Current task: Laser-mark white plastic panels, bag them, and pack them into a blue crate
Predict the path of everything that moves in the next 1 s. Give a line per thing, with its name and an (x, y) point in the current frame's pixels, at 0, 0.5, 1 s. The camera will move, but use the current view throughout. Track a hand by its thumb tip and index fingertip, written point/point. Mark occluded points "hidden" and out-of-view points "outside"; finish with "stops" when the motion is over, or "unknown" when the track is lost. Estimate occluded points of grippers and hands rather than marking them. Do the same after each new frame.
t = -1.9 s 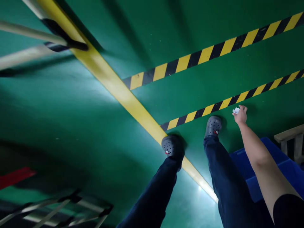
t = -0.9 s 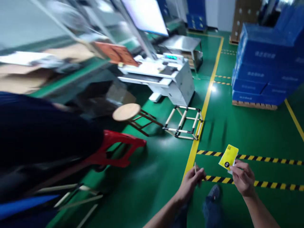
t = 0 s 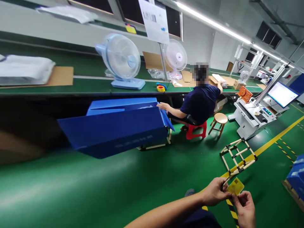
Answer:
yellow label card: (236, 187) (218, 141) (229, 108)
small slim metal tool: (226, 182) (207, 140) (225, 106)
left hand: (235, 200)/(224, 190) (208, 144)/(209, 145) (228, 107)/(228, 111)

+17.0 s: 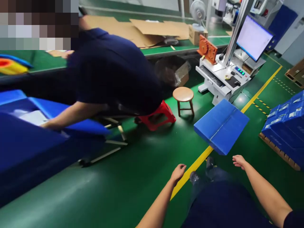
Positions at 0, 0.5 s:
left hand: (190, 164)/(189, 166) (175, 192)/(172, 199)
right hand: (231, 155)/(232, 157) (214, 141)/(217, 138)

